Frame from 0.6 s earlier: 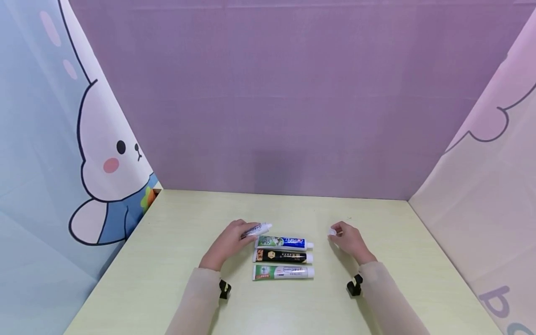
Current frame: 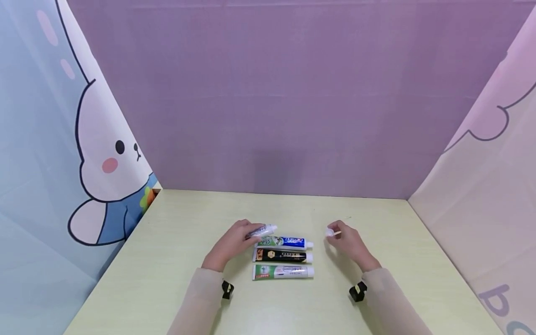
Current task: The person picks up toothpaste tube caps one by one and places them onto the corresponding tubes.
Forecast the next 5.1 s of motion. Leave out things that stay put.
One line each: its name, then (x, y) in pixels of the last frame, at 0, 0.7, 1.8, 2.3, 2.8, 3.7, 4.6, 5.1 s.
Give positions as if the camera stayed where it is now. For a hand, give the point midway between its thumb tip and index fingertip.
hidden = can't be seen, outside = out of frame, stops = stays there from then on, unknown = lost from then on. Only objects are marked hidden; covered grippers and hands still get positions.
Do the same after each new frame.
white and green toothpaste tube: (258, 233) (271, 238) (280, 243) stops
small white toothpaste cap: (330, 233) (314, 235) (302, 242) stops
left hand: (261, 233) (274, 238) (282, 246) stops
right hand: (327, 233) (312, 237) (298, 244) (299, 245) (298, 244) (297, 240) (300, 247) (298, 245)

